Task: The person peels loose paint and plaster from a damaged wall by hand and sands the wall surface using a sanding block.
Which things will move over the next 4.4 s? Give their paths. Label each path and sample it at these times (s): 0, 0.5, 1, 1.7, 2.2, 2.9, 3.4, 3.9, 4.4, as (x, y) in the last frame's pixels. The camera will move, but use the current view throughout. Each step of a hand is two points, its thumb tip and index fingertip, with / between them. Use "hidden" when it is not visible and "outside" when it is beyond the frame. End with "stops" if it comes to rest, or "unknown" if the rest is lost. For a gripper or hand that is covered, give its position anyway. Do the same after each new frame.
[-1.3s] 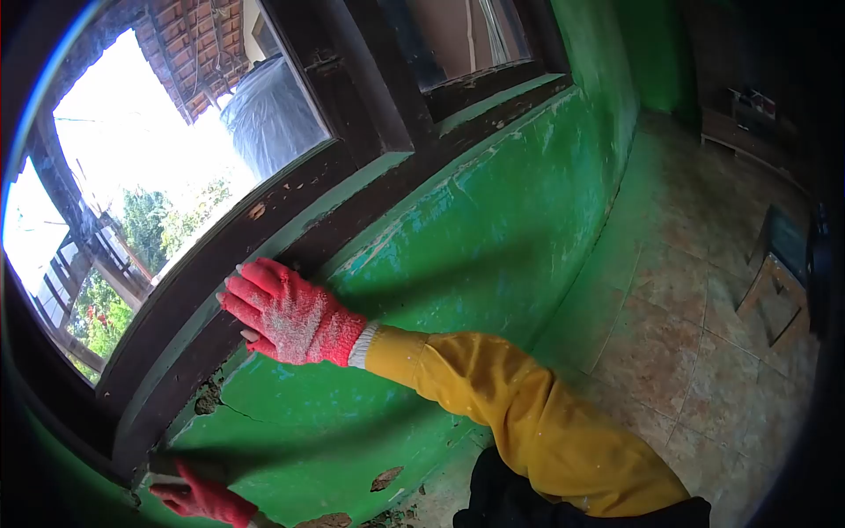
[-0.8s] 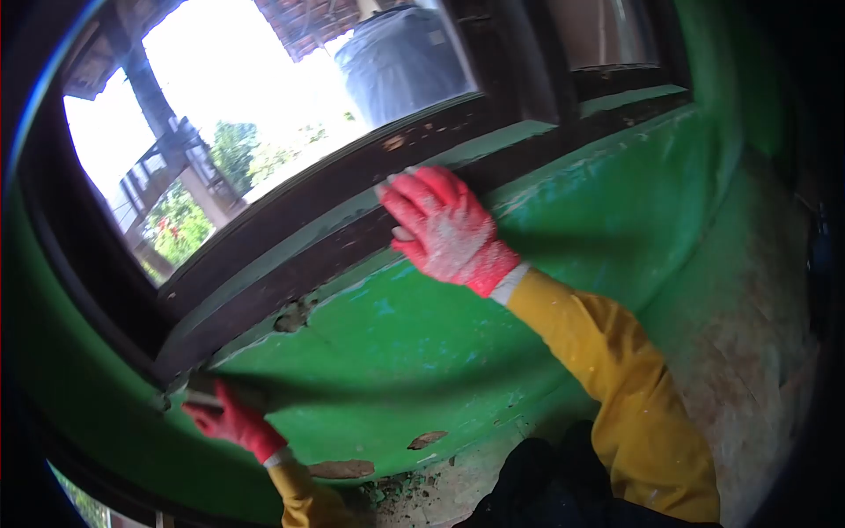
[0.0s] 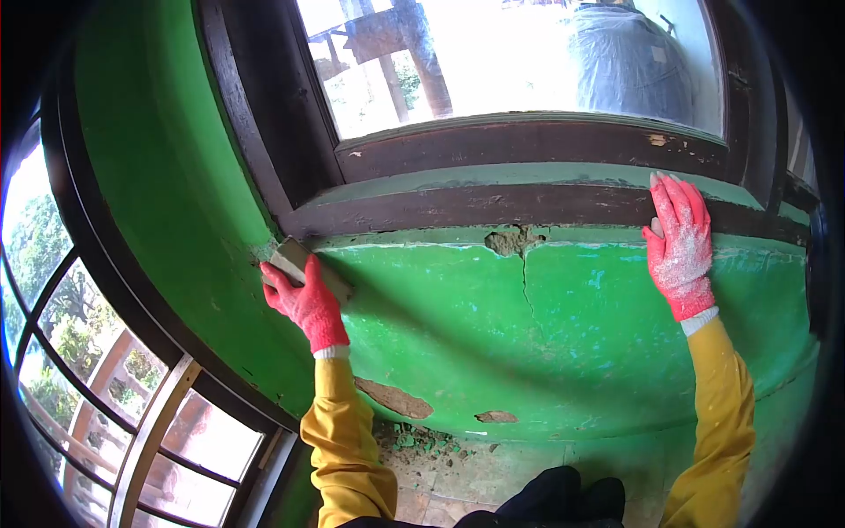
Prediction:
sanding block: (304, 267) (303, 255) (357, 269) (419, 285) (443, 388) (417, 357) (429, 395) (430, 336) (601, 280)
left hand: (316, 257)/(261, 262) (315, 242)/(260, 233) (385, 271)/(323, 260) (447, 298)/(396, 268) (462, 382)/(412, 384) (428, 352)/(380, 362) (410, 387)/(400, 395) (430, 328)/(376, 333) (598, 317)/(586, 269)
right hand: (654, 227)/(653, 176) (654, 227)/(656, 177) (657, 225)/(658, 177) (664, 226)/(660, 180) (670, 215)/(661, 177) (677, 217)/(664, 179) (671, 231)/(660, 185) (642, 326)/(667, 285) (561, 316)/(607, 294)

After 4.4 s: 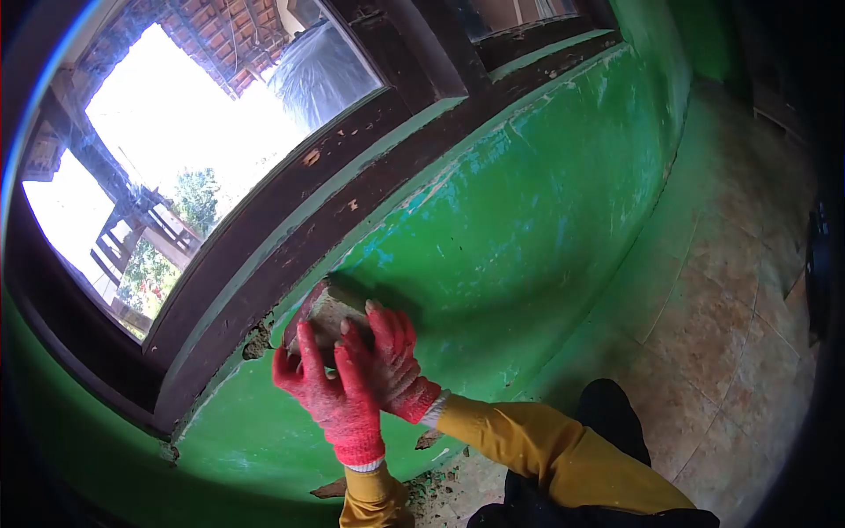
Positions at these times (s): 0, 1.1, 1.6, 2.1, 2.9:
sanding block: (330, 317) (386, 263) (416, 306) (469, 268) (549, 288)
left hand: (342, 349)/(299, 327) (276, 265)/(256, 224) (301, 261)/(285, 218) (298, 252)/(287, 212) (299, 258)/(277, 214)
right hand: (340, 360)/(345, 321) (405, 308)/(386, 252) (426, 342)/(415, 307) (455, 303)/(490, 260) (524, 291)/(564, 287)

